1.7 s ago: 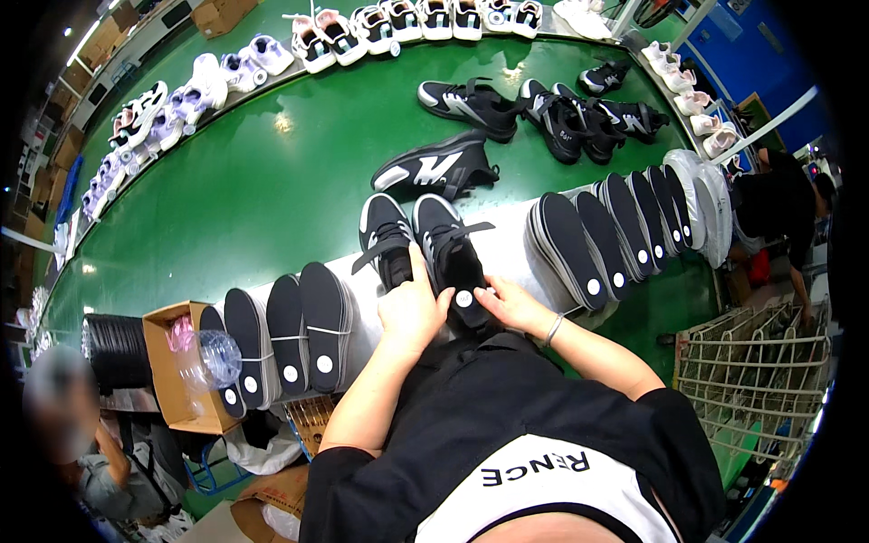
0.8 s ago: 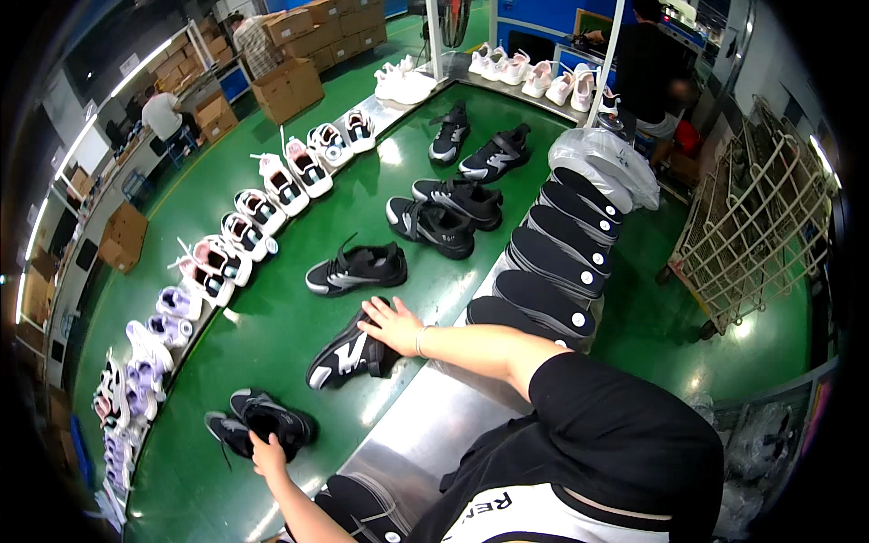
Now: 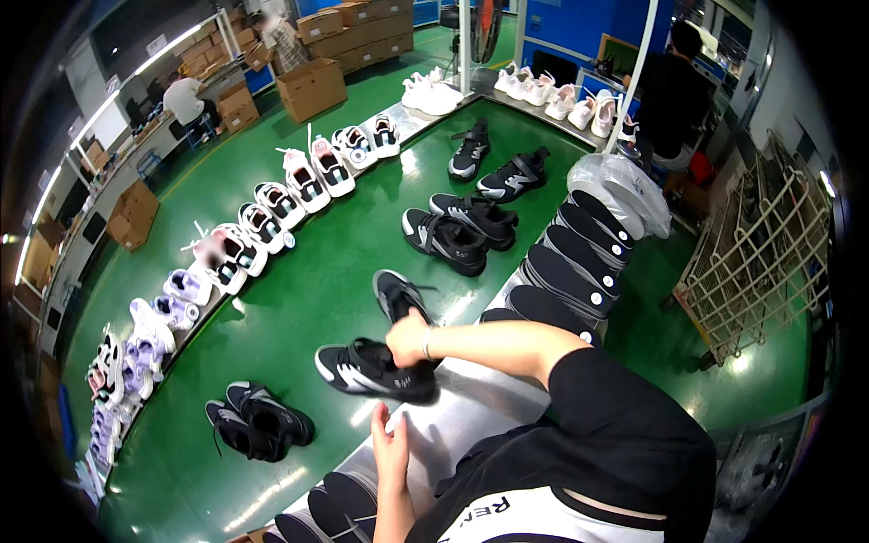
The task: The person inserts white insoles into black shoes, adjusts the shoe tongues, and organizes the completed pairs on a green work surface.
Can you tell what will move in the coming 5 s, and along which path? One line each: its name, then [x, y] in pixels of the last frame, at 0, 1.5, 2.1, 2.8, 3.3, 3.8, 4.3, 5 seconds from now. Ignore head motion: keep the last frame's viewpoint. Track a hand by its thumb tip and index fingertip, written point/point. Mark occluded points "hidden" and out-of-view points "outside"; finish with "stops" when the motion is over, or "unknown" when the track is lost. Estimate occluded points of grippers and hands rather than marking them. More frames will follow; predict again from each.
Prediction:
black sneaker with grey toe: [376, 371] [409, 435] [417, 430] [411, 429] [408, 423] [402, 419] [415, 426] [416, 426]
black sneaker with grey toe: [403, 304] [433, 388] stops
black insole with size sticker: hidden [498, 349] [506, 328] [431, 431] [434, 432] stops
left hand: [402, 418]/[380, 406] [436, 429]/[411, 414] [402, 394]/[399, 394] [395, 399]/[394, 408] [390, 403]/[396, 401] [390, 400]/[393, 408] [396, 394]/[396, 397] [396, 396]/[397, 394]
right hand: [404, 359]/[406, 351] [487, 384]/[482, 370] [516, 349]/[523, 334] [460, 440]/[455, 425] [434, 434]/[435, 431] [422, 424]/[427, 419] [473, 433]/[474, 430] [479, 428]/[474, 425]

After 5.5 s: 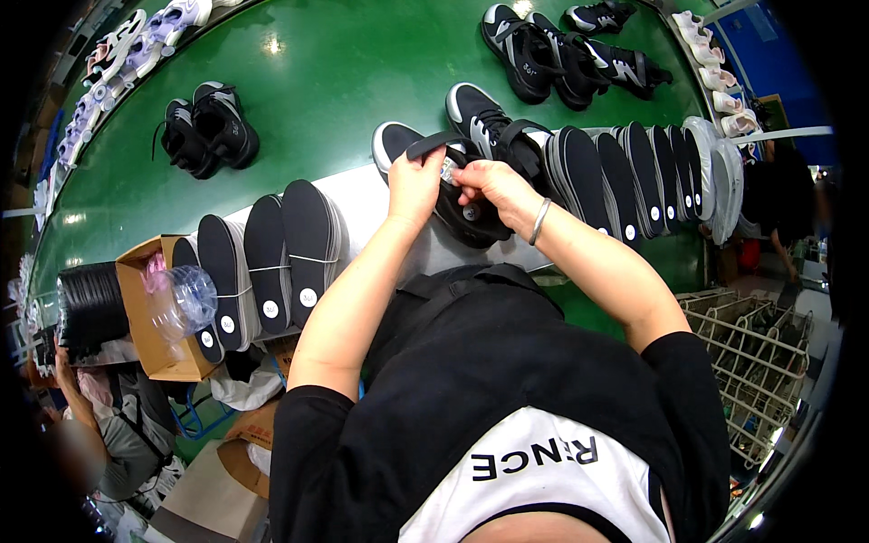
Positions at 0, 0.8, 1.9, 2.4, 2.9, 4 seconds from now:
black sneaker with grey toe: [443, 183] [437, 193] [427, 192] [395, 181] stops
black sneaker with grey toe: [497, 134] [497, 134] [497, 134] [497, 134] [490, 184] [493, 187]
black insole with grey underside: hidden [619, 189] [619, 189] [618, 178] [593, 236] [514, 206]
left hand: [438, 145]/[440, 147] [444, 170]/[439, 164] [438, 218]/[454, 165] [484, 202]/[471, 132] [493, 158]/[476, 144] [505, 158]/[489, 161]
right hand: [454, 172]/[460, 184] [513, 186]/[506, 197] [553, 197]/[558, 183] [609, 202]/[628, 196] [598, 225]/[594, 242] [521, 216]/[520, 217]

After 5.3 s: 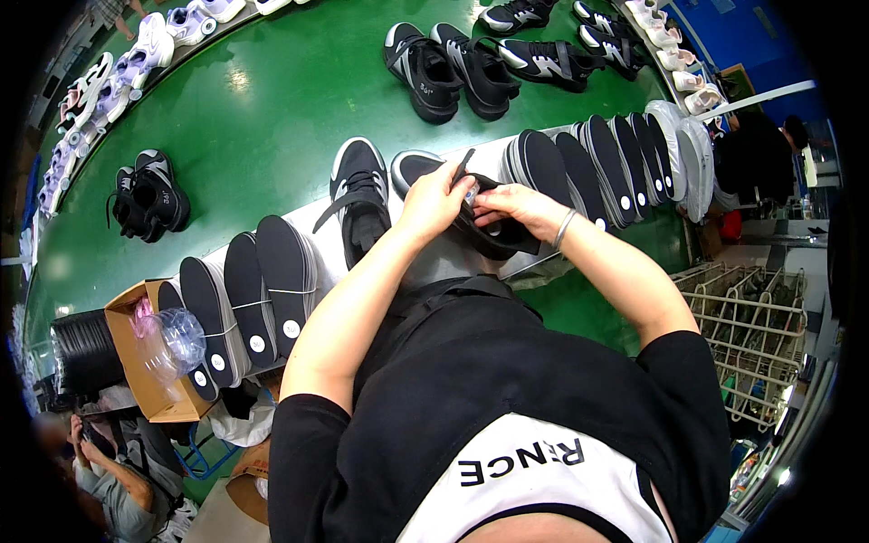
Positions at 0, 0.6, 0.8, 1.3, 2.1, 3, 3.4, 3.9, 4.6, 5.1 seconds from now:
black sneaker with grey toe: [360, 201] [360, 201] [360, 201] [360, 201] [238, 113] [206, 153] stops
black sneaker with grey toe: [466, 205] [438, 196] [447, 200] [421, 204] [293, 118] [252, 133] stops
black sneaker with strap: [422, 72] [422, 72] [422, 72] [422, 72] [422, 72] [453, 127] [440, 129] [431, 152] [434, 164] [418, 179]
black sneaker with strap: [475, 69] [475, 69] [475, 69] [475, 69] [462, 59] [441, 122] [438, 115] [449, 123] [451, 126] [450, 139]
blue stool with cardboard seat: hidden [265, 430] [265, 430] hidden hidden [320, 395] [324, 384] [374, 402] [374, 406] [354, 401]
left hand: [466, 180]/[460, 174] [501, 205]/[478, 169] [403, 223]/[400, 212] [273, 275]/[256, 271] [266, 130]/[230, 100] [367, 387]/[352, 378] [373, 386]/[365, 374] [417, 384]/[412, 379] [390, 391]/[369, 386] [376, 392]/[365, 386]
right hand: [477, 198]/[470, 207] [509, 200]/[502, 207] [485, 215]/[484, 215] [448, 237]/[450, 218] [461, 124]/[465, 95] [469, 178]/[462, 156] [470, 183]/[458, 160] [474, 200]/[466, 175] [476, 215]/[473, 191] [467, 227]/[461, 206]

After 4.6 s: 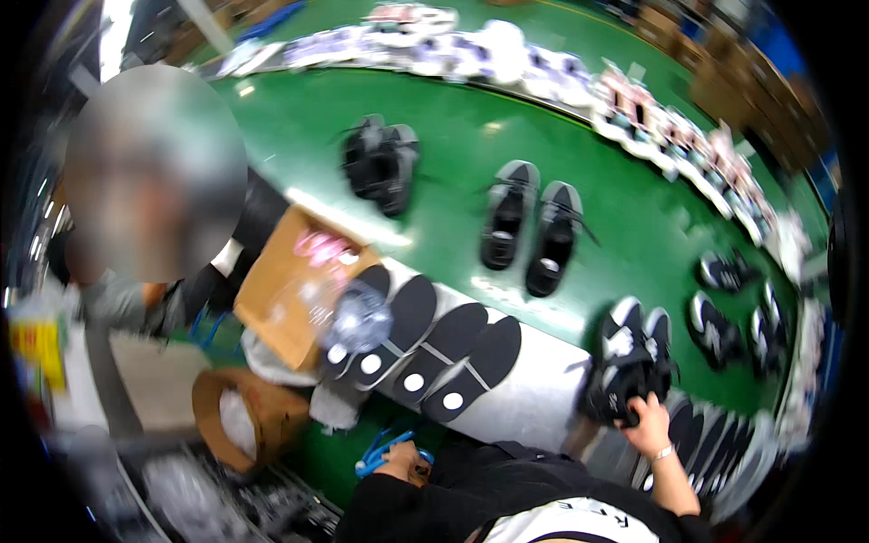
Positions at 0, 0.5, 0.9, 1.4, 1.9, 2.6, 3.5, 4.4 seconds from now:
black sneaker with strap: [616, 361] [617, 360] [619, 360] [596, 384] [602, 346] [628, 284] [655, 285] [669, 280]
black sneaker with strap: [656, 356] [649, 366] [650, 366] [626, 392] [628, 356] [693, 292] stops
left hand: [426, 466]/[412, 447] [419, 460]/[414, 447] [424, 444]/[419, 433] [415, 470]/[411, 461] [618, 391]/[616, 362] [623, 303]/[595, 258] [666, 316]/[638, 273] [691, 169]/[683, 149]
right hand: [619, 426]/[632, 411] [611, 431]/[619, 416] [611, 427]/[620, 414] [587, 458]/[589, 437] [594, 416]/[597, 405] [687, 326]/[687, 315] [729, 343]/[736, 348] [754, 217]/[758, 216]

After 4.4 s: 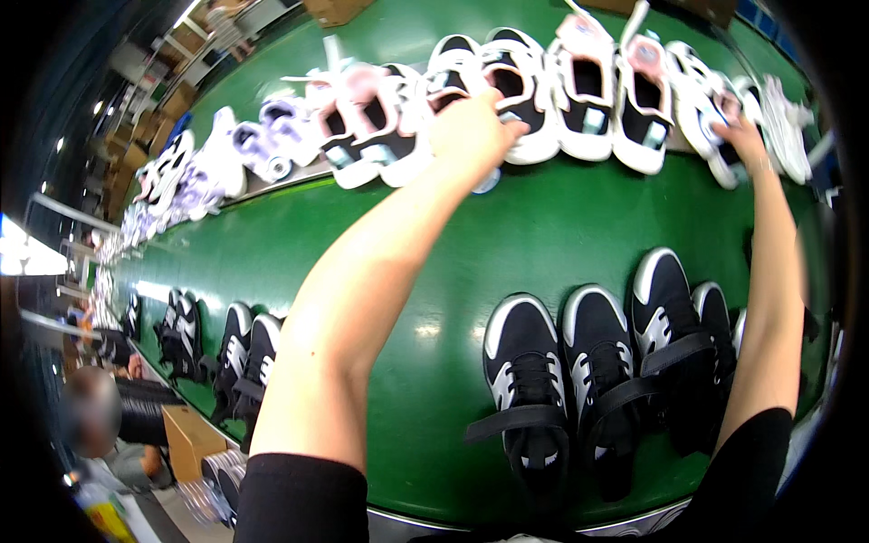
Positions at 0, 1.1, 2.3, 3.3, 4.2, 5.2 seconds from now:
black sneaker with strap: [527, 391] [527, 391] [593, 368] [579, 370] [579, 370] outside
black sneaker with strap: [602, 380] [602, 380] [658, 370] [649, 345] [649, 345] [541, 542]
pair of black sneakers: [690, 346] [690, 346] [725, 330] hidden [699, 349] [699, 349]
pair of white and black sneakers: [489, 95] [284, 295] [206, 307] stops
pair of white and black sneakers: [713, 111] [389, 337] [246, 357] stops
pair of pink-lined white sneakers: [373, 125] [373, 125] [373, 125] [405, 166] [331, 332] [299, 335]
pair of pink-lined white sneakers: [611, 95] [611, 95] [611, 95] [610, 104] [429, 319] [401, 367]
left hand: [527, 132]/[496, 102] [282, 366]/[264, 350] [611, 411]/[568, 347] [389, 174]/[373, 145] [353, 398]/[327, 370] outside/[363, 490]
right hand: [715, 125]/[722, 117] [361, 421]/[387, 396] [723, 377]/[736, 377] [596, 117]/[604, 82] [410, 420]/[435, 375] outside

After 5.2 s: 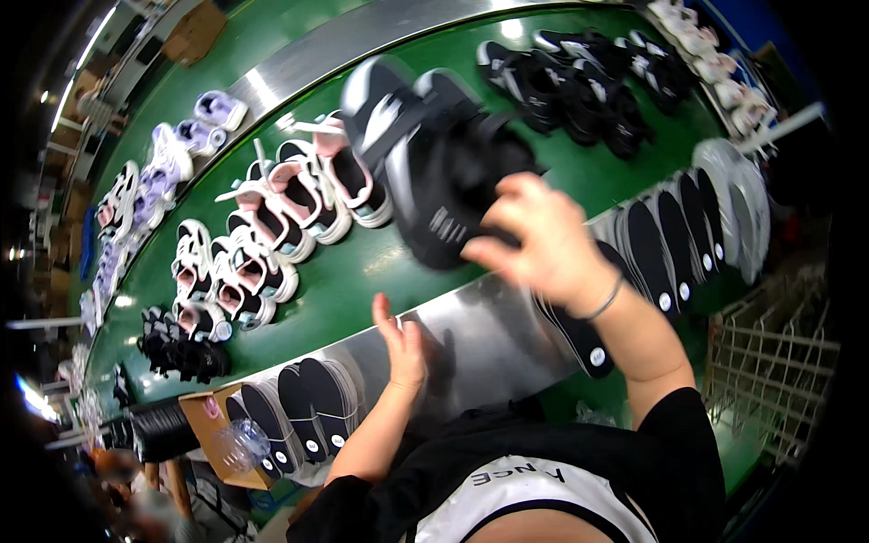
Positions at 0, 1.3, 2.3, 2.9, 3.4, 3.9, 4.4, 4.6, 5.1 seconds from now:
black sneaker with strap: [407, 163] [425, 355] outside [424, 404] [443, 366] [457, 364] [464, 367] [462, 361] [460, 353]
black sneaker with strap: [475, 136] [500, 351] stops
black insole with size sticker: hidden [591, 311] [591, 311] [591, 289] [581, 332] [535, 407] [498, 384] [491, 379] hidden
left hand: [417, 325]/[378, 296] [424, 404]/[402, 361] outside [456, 416]/[438, 399] [468, 354]/[458, 343] [454, 331]/[450, 326] [460, 330]/[458, 327] stops
right hand: [476, 253]/[495, 226] [523, 414]/[524, 427] unknown

